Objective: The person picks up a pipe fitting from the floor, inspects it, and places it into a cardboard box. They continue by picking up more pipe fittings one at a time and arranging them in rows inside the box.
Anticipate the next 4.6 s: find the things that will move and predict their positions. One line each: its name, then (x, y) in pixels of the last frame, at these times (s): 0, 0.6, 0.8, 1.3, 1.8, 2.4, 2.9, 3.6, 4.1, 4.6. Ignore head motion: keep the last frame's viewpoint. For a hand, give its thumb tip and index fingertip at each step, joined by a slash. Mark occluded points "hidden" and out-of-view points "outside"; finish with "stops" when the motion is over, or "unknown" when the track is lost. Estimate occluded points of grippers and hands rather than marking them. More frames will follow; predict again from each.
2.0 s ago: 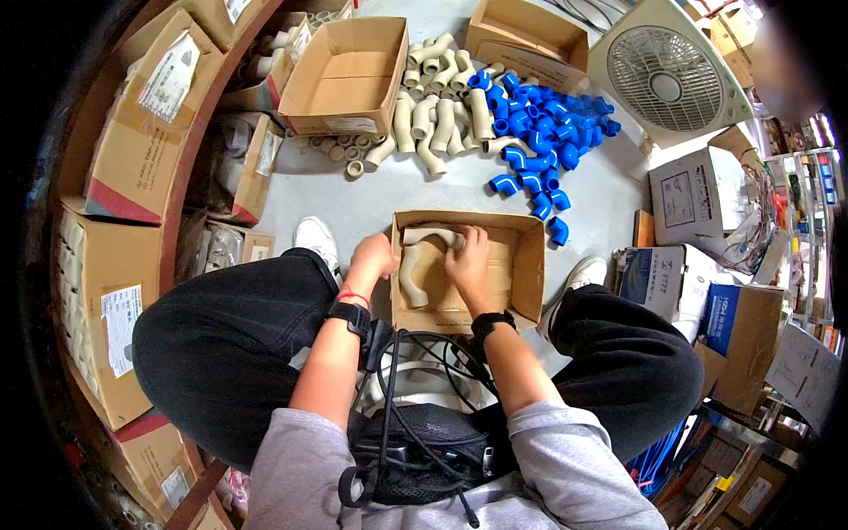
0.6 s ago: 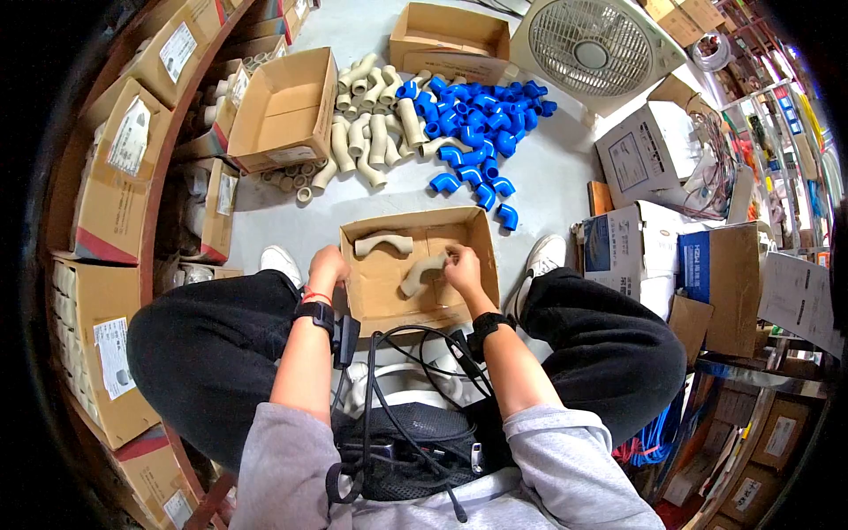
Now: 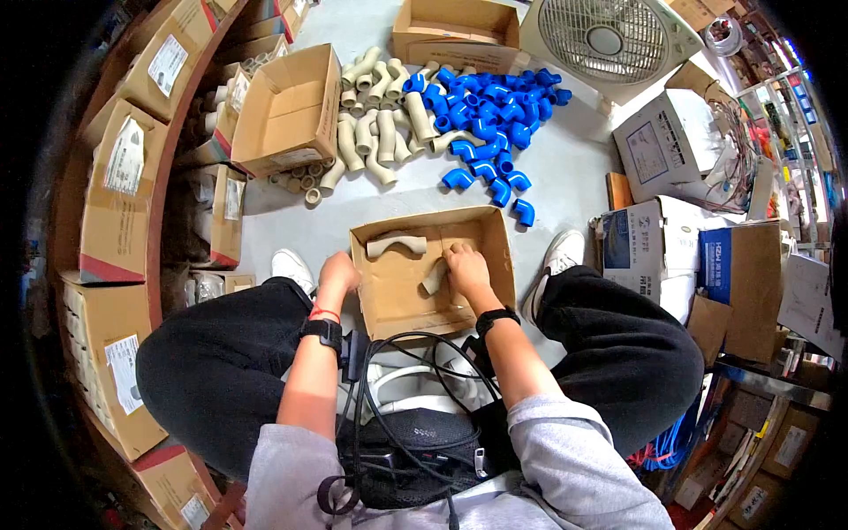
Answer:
beige curved pipe fitting: (439, 272) (446, 237) (445, 236) (456, 233) (456, 233) (456, 233) (456, 233) (455, 231) (453, 219) (453, 219)
left hand: (355, 276)/(347, 271) (359, 275)/(346, 272) (358, 272)/(347, 271) (358, 273)/(346, 270) (358, 274)/(347, 273) (357, 273)/(346, 271) (358, 275)/(346, 272) (360, 274)/(345, 271) (356, 153)/(347, 167) (376, 149)/(356, 147)
right hand: (457, 266)/(450, 258) (466, 238)/(465, 227) (464, 236)/(464, 226) (450, 249)/(454, 251) (439, 251)/(437, 253) (439, 240)/(444, 251) (432, 233)/(439, 254) (431, 237)/(436, 254) (438, 172)/(438, 155) (385, 189)/(399, 173)

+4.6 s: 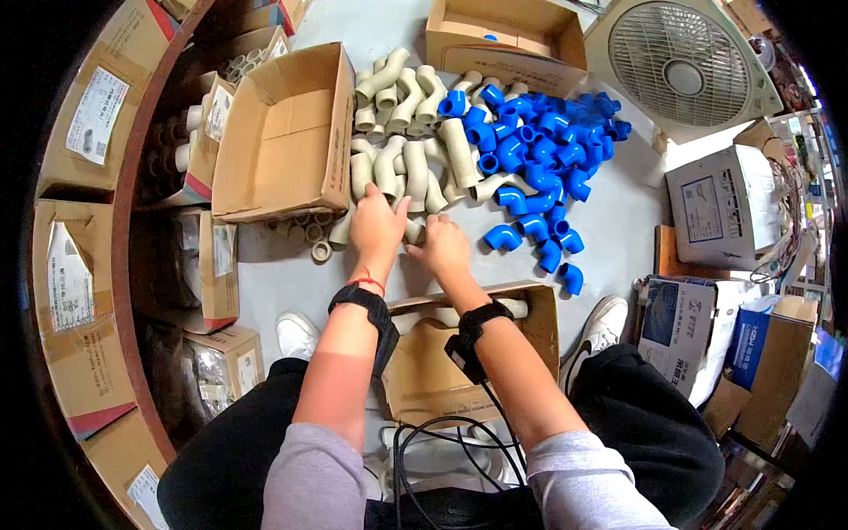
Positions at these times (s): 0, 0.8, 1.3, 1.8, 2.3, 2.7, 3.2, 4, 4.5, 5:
beige curved pipe fitting: (413, 232) (485, 247) (439, 349) (425, 335) (426, 333) (427, 333) (430, 335) (430, 335) (440, 335) (449, 335)
beige curved pipe fitting: (360, 174) (360, 174) (360, 174) (360, 174) (360, 174) (360, 174) (363, 182) (470, 274) (498, 344) (501, 334)
left hand: (404, 202)/(376, 198) (395, 216)/(372, 208) (385, 249)/(373, 241) (378, 241)/(365, 235) (386, 231)/(375, 240) (389, 225)/(385, 233) (388, 203)/(379, 212) (458, 310)/(448, 314) (464, 361)/(451, 361) (447, 339)/(446, 333)
right hand: (414, 252)/(432, 230) (518, 254)/(517, 253) (467, 347)/(467, 359) (457, 333)/(458, 347) (454, 333)/(464, 352) (457, 336)/(469, 344) (491, 337)/(494, 344) (512, 320)/(500, 319) (492, 345)/(495, 354) (494, 329)/(492, 336)

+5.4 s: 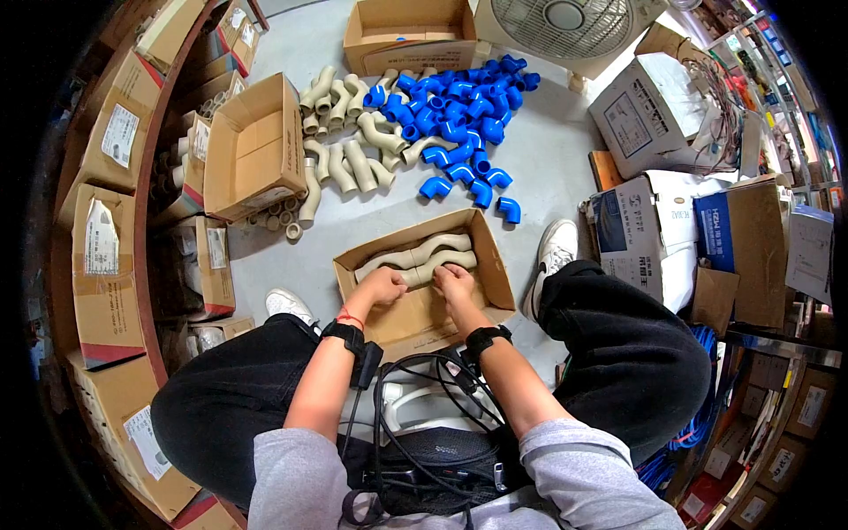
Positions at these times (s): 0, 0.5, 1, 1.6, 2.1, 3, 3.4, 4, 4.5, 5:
beige curved pipe fitting: (338, 167) (338, 167) (338, 167) (336, 165) (337, 166) (397, 276) (413, 311) (418, 320) (410, 306) (408, 294)
beige curved pipe fitting: (359, 166) (359, 166) (359, 166) (358, 164) (358, 164) (453, 267) (454, 292) (441, 305) (438, 295) (434, 287)
left hand: (404, 290)/(404, 290) (403, 290)/(401, 291) (348, 206)/(347, 206) (355, 181)/(339, 192) (354, 183)/(342, 199) (377, 295)/(363, 292) (395, 326)/(379, 317) (407, 324)/(403, 312) (394, 307)/(395, 303) (390, 296)/(390, 294)
right hand: (438, 266)/(439, 265) (450, 268)/(449, 272) (413, 210)/(408, 195) (367, 193)/(378, 191) (360, 190)/(372, 185) (482, 267)/(491, 263) (474, 288)/(479, 279) (458, 287)/(457, 285) (462, 288)/(462, 284) (453, 278)/(454, 277)

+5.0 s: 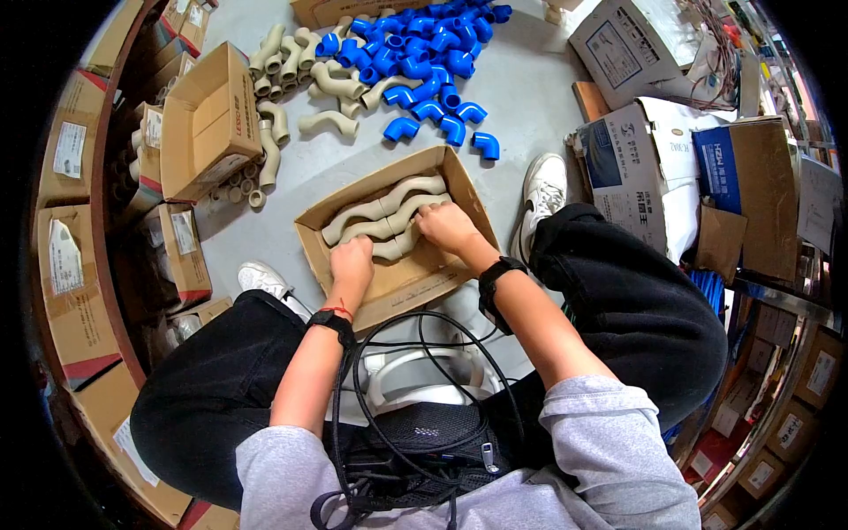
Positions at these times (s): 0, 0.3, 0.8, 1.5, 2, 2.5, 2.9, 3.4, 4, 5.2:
beige curved pipe fitting: (337, 85) (337, 85) (337, 85) (337, 85) (337, 85) (337, 85) (337, 85) (337, 85) (337, 85) (354, 89)
left hand: (361, 253)/(361, 251) (363, 253)/(362, 252) (362, 253)/(361, 253) (361, 253)/(359, 253) (361, 254)/(360, 253) (362, 253)/(360, 255) (376, 236)/(363, 233) (342, 222)/(337, 212) (299, 163)/(295, 147) (315, 143)/(311, 125)
right hand: (428, 225)/(429, 224) (422, 226)/(424, 224) (420, 231)/(421, 228) (420, 233)/(421, 230) (420, 234)/(422, 232) (420, 233)/(420, 231) (415, 227)/(417, 218) (413, 222)/(397, 205) (399, 117)/(375, 90) (371, 95)/(377, 81)

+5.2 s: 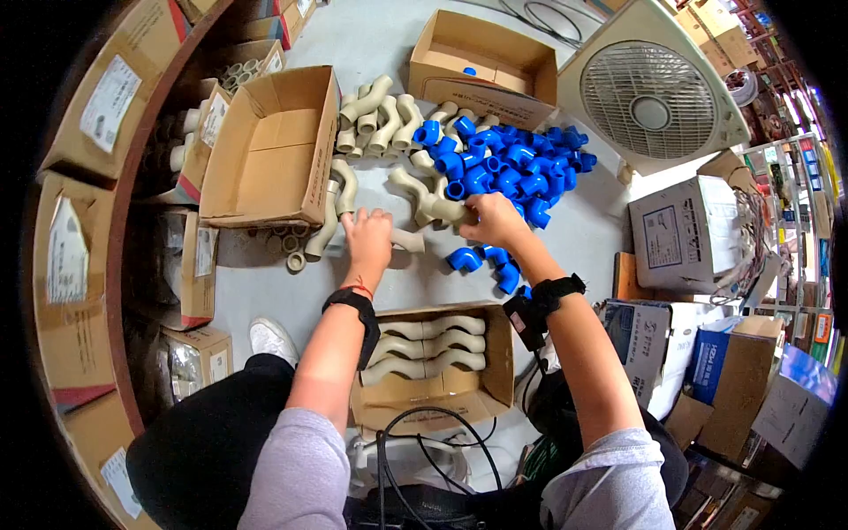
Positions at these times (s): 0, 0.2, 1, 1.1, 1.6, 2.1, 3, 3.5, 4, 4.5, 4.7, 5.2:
beige curved pipe fitting: (399, 237) (392, 261) (414, 397) (412, 396) (411, 389) (411, 385) (409, 385) (410, 385) (412, 384) (395, 384) stops
beige curved pipe fitting: (445, 209) (461, 270) (447, 383) (446, 384) (440, 385) (438, 381) (437, 379) (437, 377) (439, 378) (460, 375) stops
left hand: (383, 241)/(386, 221) (382, 272)/(372, 249) (401, 405)/(398, 386) (398, 403)/(398, 387) (396, 395)/(395, 388) (392, 387)/(391, 385) (393, 384)/(392, 382) (392, 384)/(392, 384) (394, 383)/(394, 383) (369, 317)/(368, 308) (362, 265)/(363, 251) (396, 193)/(410, 176)
right hand: (463, 230)/(472, 214) (476, 285)/(472, 264) (468, 392)/(462, 382) (471, 396)/(465, 383) (459, 380)/(460, 378) (460, 381)/(460, 379) (460, 380)/(461, 379) (462, 379)/(462, 377) (464, 382)/(462, 377) (481, 319)/(478, 309) (490, 281)/(484, 264) (441, 203)/(448, 200)

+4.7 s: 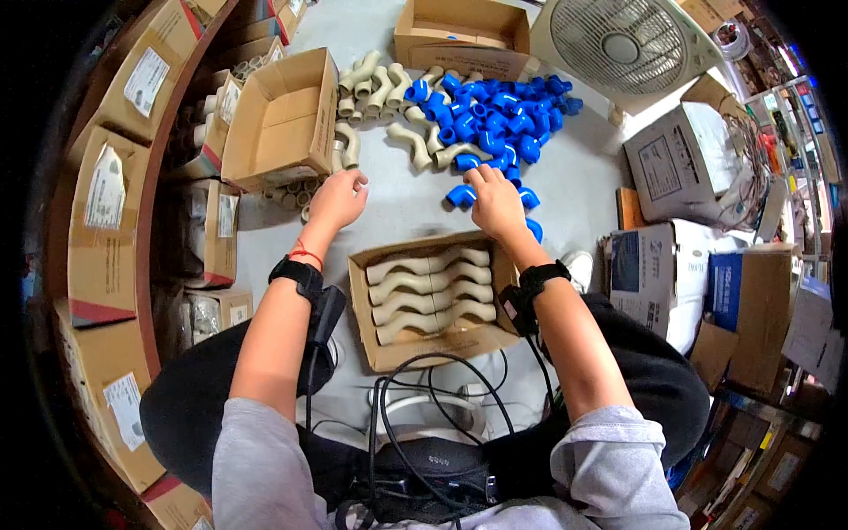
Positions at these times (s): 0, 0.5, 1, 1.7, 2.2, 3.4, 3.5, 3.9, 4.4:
beige curved pipe fitting: (412, 140) (414, 144) (412, 163) (377, 207) (417, 268) (395, 255) stops
beige curved pipe fitting: (417, 117) (423, 120) (418, 120) (401, 166) (465, 221) (398, 281) (401, 281) stops
left hand: (363, 194)/(363, 183) (392, 140)/(402, 125) (393, 153)/(398, 141) (365, 213)/(355, 202) (396, 277)/(391, 264) (383, 307)/(374, 290) stops
right hand: (480, 199)/(471, 182) (434, 146)/(440, 143) (432, 133)/(433, 132) (422, 170)/(428, 167) (484, 235)/(492, 222) (412, 290)/(423, 276) (416, 292)/(433, 269) (424, 299)/(437, 279) (430, 291)/(442, 274)

